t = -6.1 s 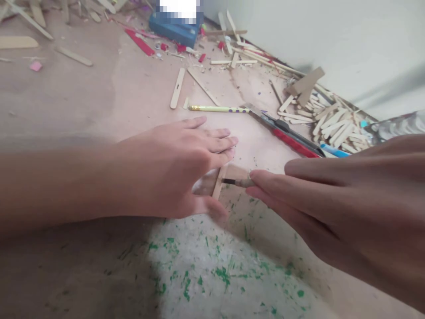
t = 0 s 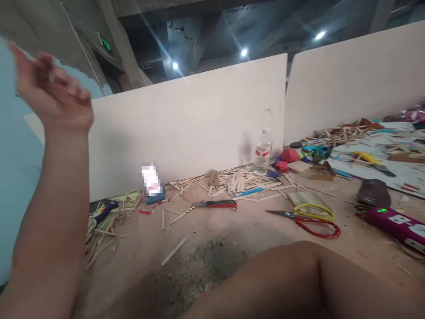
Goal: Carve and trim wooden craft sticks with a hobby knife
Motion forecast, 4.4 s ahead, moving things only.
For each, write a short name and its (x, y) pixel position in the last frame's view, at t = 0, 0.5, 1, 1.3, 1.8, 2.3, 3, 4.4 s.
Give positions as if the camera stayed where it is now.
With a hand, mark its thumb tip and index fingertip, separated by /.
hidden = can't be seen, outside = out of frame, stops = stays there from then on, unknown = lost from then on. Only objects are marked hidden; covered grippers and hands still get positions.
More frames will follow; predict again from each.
wooden-handled carving knife: hidden (196, 219) (203, 199) (203, 195) (201, 194) (204, 203) (193, 216) (191, 225)
wooden craft stick: (174, 252) (174, 252) (174, 252) (174, 252) (174, 252) (174, 252) (182, 246) (182, 246)

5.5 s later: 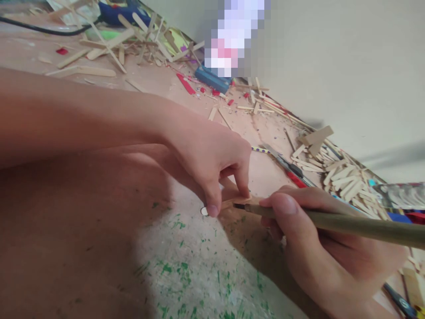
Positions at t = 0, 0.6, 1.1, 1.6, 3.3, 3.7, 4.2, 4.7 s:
wooden-handled carving knife: (322, 220) (317, 221) (313, 214) (319, 218) (333, 205) (341, 209) (342, 201) (343, 202)
wooden craft stick: (228, 204) (228, 204) (227, 204) (226, 207) (253, 191) (260, 195) (256, 194) (254, 194)
left hand: (209, 199)/(209, 194) (223, 197)/(210, 195) (211, 200)/(217, 196) (208, 201)/(213, 195) (236, 187)/(226, 193) (237, 181)/(227, 194) (231, 180)/(224, 193) (233, 180)/(225, 193)
right hand: (263, 192)/(254, 206) (262, 194)/(251, 206) (251, 191)/(250, 204) (252, 188)/(251, 209) (283, 181)/(276, 201) (280, 177)/(280, 202) (297, 171)/(289, 206) (289, 168)/(287, 202)

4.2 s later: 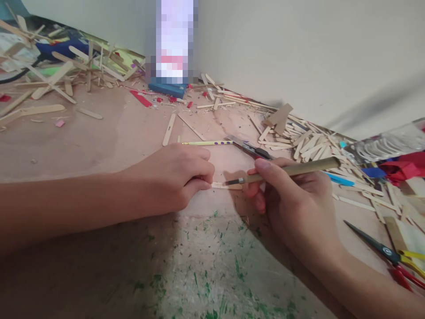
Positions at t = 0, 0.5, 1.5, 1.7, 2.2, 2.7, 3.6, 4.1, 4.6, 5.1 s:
wooden-handled carving knife: (289, 171) (283, 172) (278, 171) (251, 183) (267, 149) (262, 158) (270, 191) (275, 178) (259, 193) hidden
right hand: (247, 154)/(252, 187) (233, 154)/(247, 185) (221, 161)/(233, 170) (230, 155)/(239, 171) unknown

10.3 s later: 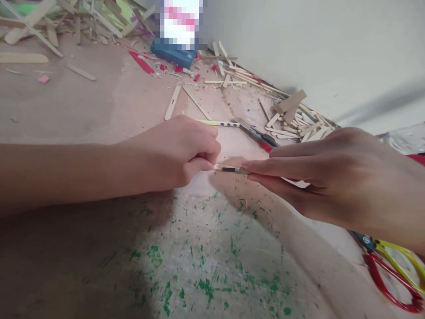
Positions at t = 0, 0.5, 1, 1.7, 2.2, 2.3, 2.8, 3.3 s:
wooden-handled carving knife: (260, 175) (257, 179) (259, 179) (259, 178) (258, 179) (256, 179) (257, 181) (285, 145)
right hand: (255, 177)/(247, 185) (244, 178)/(238, 174) (247, 176)/(240, 173) (247, 176)/(239, 172) (243, 180)/(236, 174) (242, 180)/(236, 173) (242, 180)/(234, 175) (283, 150)/(291, 151)

